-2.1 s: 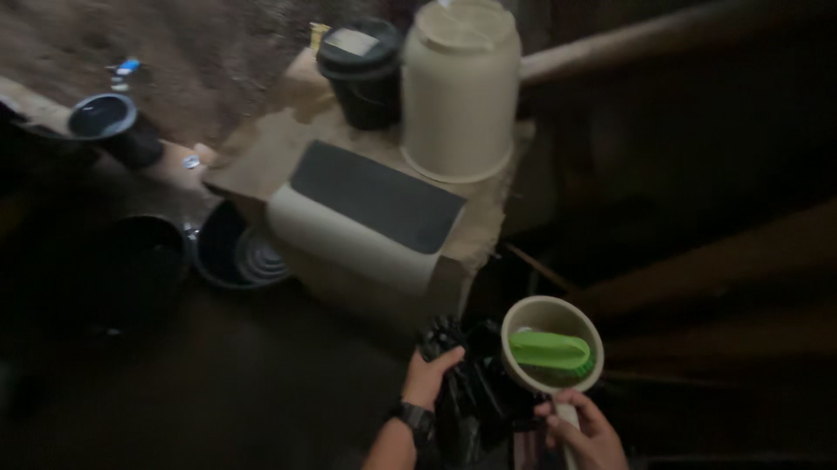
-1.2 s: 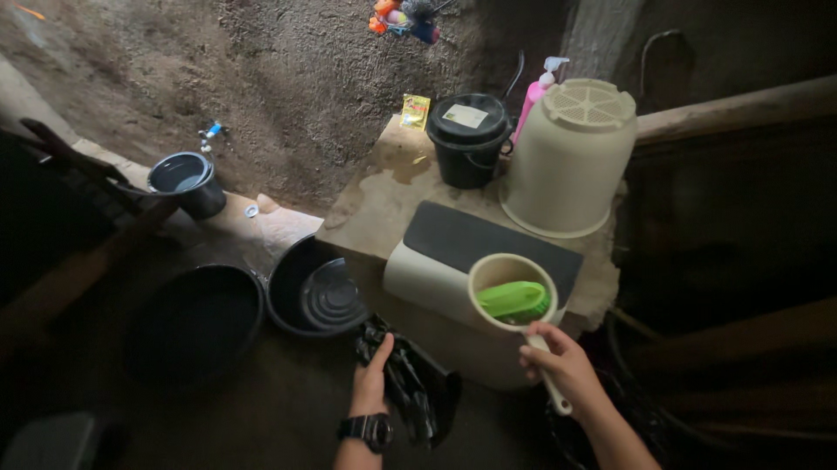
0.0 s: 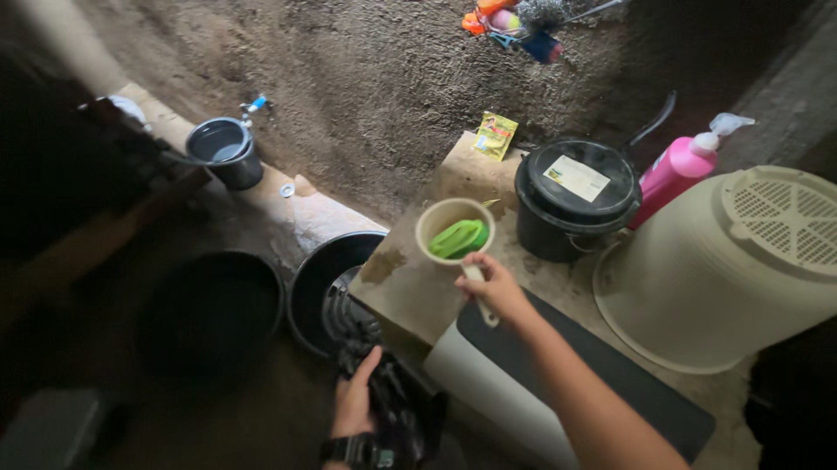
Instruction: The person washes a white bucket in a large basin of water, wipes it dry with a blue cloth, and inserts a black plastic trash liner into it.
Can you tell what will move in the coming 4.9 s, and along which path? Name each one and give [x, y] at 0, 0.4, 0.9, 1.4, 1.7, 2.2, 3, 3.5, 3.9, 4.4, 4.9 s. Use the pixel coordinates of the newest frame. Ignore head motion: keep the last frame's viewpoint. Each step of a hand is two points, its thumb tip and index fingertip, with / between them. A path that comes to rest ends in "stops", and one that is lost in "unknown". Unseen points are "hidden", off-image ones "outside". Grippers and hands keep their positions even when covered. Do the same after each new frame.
cream plastic bucket: [719, 268] [719, 268] [719, 268] [719, 268] [719, 268] [719, 268] [719, 268] [719, 268] [697, 273] [728, 269] [809, 321]
black plastic trash liner: [390, 385] [384, 301] [398, 266] [405, 265] [393, 260] [378, 277] [369, 261] [494, 295] [565, 332] [527, 256] [496, 277]
cream dipper with green brush: [455, 234] [476, 185] [481, 159] stops
dark gray and white mat: [562, 385] [562, 385] [562, 385] [532, 309] [521, 313] [522, 340] [456, 226] [430, 245] stops
left hand: [378, 348]/[379, 344] [378, 265]/[381, 257] [400, 239]/[403, 236] [409, 235]/[413, 238] [391, 226]/[400, 233] [371, 240]/[384, 245] [362, 223]/[375, 230] [507, 261]/[511, 264] [592, 293]/[564, 262] [566, 278]/[563, 215] [688, 278]/[673, 259]
right hand: [459, 283]/[462, 264] [467, 226]/[479, 216] [522, 294]/[540, 277] [556, 286]/[548, 272] [524, 331]/[517, 313] [518, 343]/[534, 314] [481, 300]/[476, 259] [696, 319]/[719, 317] [795, 269]/[822, 264] outside outside

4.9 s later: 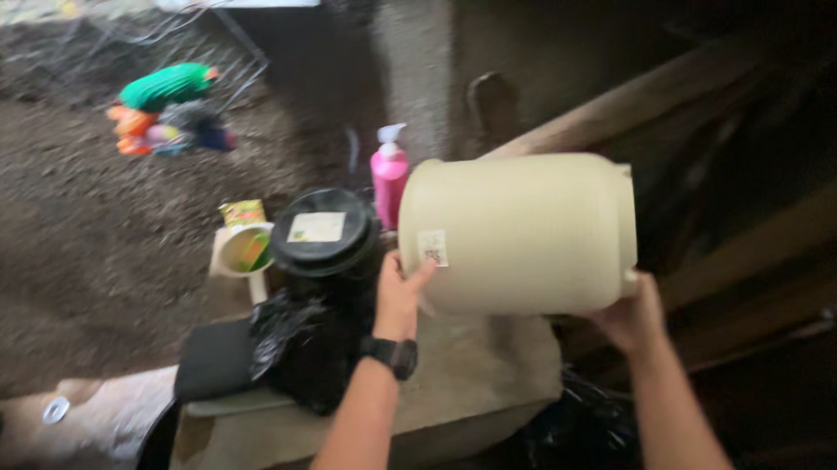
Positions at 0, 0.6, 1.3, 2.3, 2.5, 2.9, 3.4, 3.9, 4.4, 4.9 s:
cream plastic bucket: [518, 235] [512, 247] [500, 289] [500, 289] [500, 289] [500, 289] [500, 289] [498, 321] [493, 278] hidden
left hand: [432, 263]/[419, 252] [501, 320]/[515, 320] [459, 346]/[399, 282] outside outside outside outside/[262, 467] [441, 398]/[387, 355] [505, 386]/[477, 342] [624, 380]/[582, 310]
right hand: [626, 266]/[589, 257] [614, 260]/[592, 239] [572, 298]/[629, 241] outside outside outside/[304, 429] [526, 363]/[542, 315] [545, 440]/[523, 429] [526, 375]/[516, 356] outside

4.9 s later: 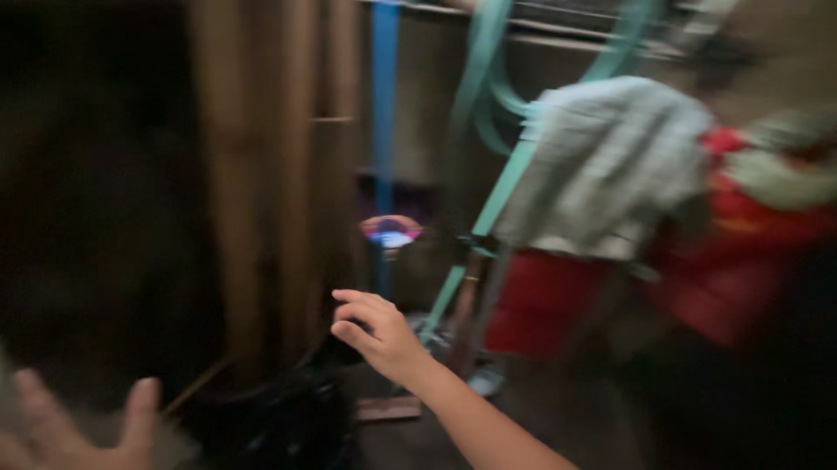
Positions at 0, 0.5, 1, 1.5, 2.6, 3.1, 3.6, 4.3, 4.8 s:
gray woven sack: [608, 170] [608, 170] [608, 170] [608, 170] [620, 124] [591, 154] stops
left hand: [153, 395]/[38, 391] [447, 294]/[391, 248] [536, 241]/[505, 196] [536, 179]/[490, 161] [653, 182]/[615, 146] [583, 218]/[552, 176] [582, 205]/[544, 165] [383, 349]/[316, 348] [319, 410]/[222, 417]
right hand: [335, 329]/[339, 320] [557, 293]/[556, 293] [595, 270]/[590, 265] [590, 272]/[585, 267] [609, 257]/[607, 243] [605, 267]/[606, 256] [636, 227]/[640, 212] [441, 325]/[431, 297] [361, 381]/[356, 347]

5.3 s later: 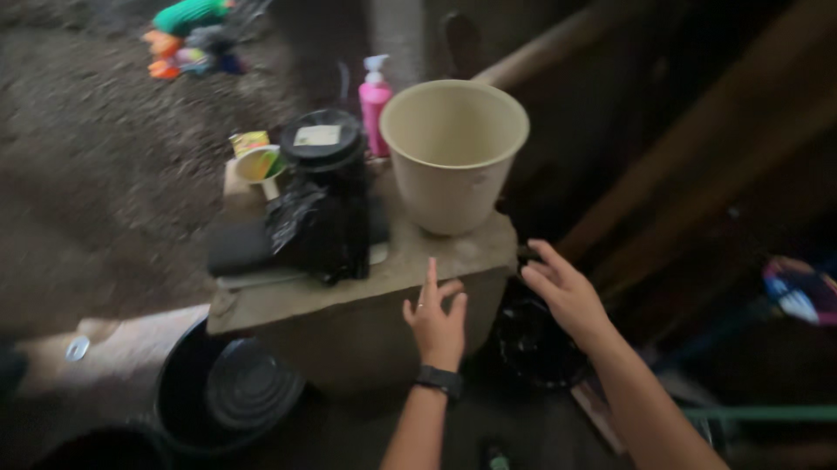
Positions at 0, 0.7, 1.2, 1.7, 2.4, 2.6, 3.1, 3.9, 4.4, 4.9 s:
cream plastic bucket: [452, 154] [464, 191] [465, 188] [453, 174] [197, 437] [188, 432] [297, 365] [493, 163] [470, 168] [470, 168]
left hand: [466, 292]/[433, 258] [409, 214]/[374, 196] [415, 239]/[373, 200] [376, 241]/[308, 192] outside outside [101, 454]/[63, 450] [387, 275]/[356, 255] [361, 228]/[323, 219] [316, 256]/[288, 247]
right hand: [527, 271]/[532, 242] [499, 266]/[478, 262] [503, 259]/[482, 251] [507, 279]/[487, 265] outside outside [378, 335]/[369, 326] [511, 194]/[497, 184] [479, 204]/[483, 181] [466, 262]/[447, 235]

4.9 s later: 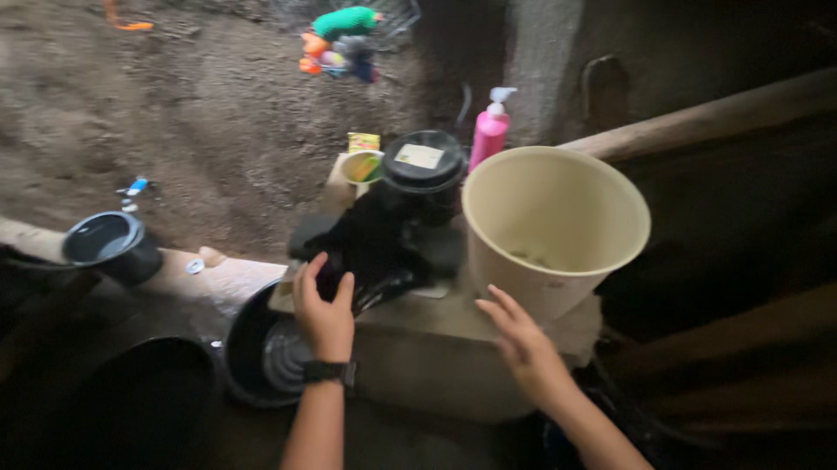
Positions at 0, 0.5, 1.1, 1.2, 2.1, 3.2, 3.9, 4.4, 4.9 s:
black plastic trash liner: [366, 251] [338, 340] [285, 382] [284, 380] [332, 413] [367, 371] [348, 391] outside [335, 439]
left hand: [349, 278]/[326, 261] [265, 330]/[261, 307] [231, 329]/[272, 307] [250, 332]/[290, 315] [361, 360]/[366, 342] [342, 296]/[358, 295] [243, 331]/[268, 325] [352, 442]/[357, 394] [326, 377]/[346, 364]
right hand: [497, 341]/[485, 304] [362, 340]/[361, 315] [314, 359]/[309, 348] [322, 359]/[317, 352] [432, 343]/[430, 327] [419, 334]/[401, 298] [495, 399]/[490, 364] [438, 379]/[424, 359] [362, 447]/[367, 399]

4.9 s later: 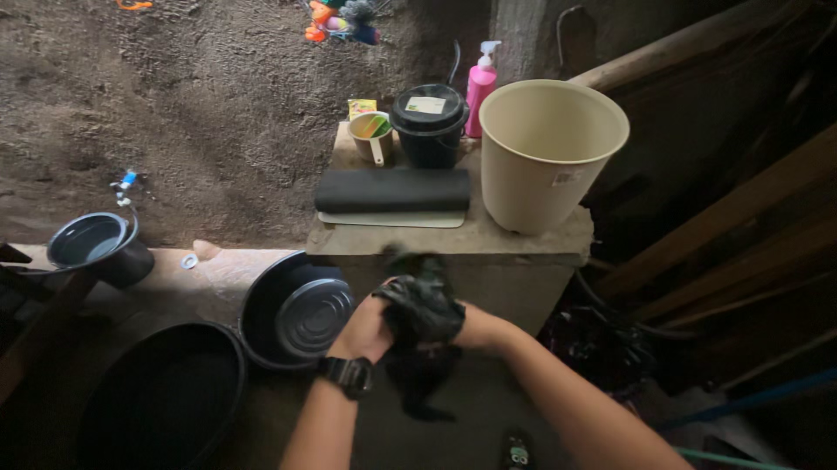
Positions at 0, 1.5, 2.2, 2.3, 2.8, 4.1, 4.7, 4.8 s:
cream plastic bucket: [547, 154] [559, 125] [295, 174] [265, 192] [93, 180] [161, 227] [178, 223] [166, 224]
left hand: [395, 287]/[409, 276] [462, 186]/[450, 180] [227, 284]/[191, 296] [206, 289]/[161, 306] [29, 291]/outside [23, 289]/outside [56, 288]/[21, 290] [63, 286]/[32, 288]
right hand: [429, 348]/[424, 313] [607, 160]/[619, 148] [361, 178]/[363, 167] [326, 187]/[324, 173] [176, 180]/[167, 173] [234, 227]/[232, 222] [228, 218]/[234, 215] [219, 220]/[224, 217]

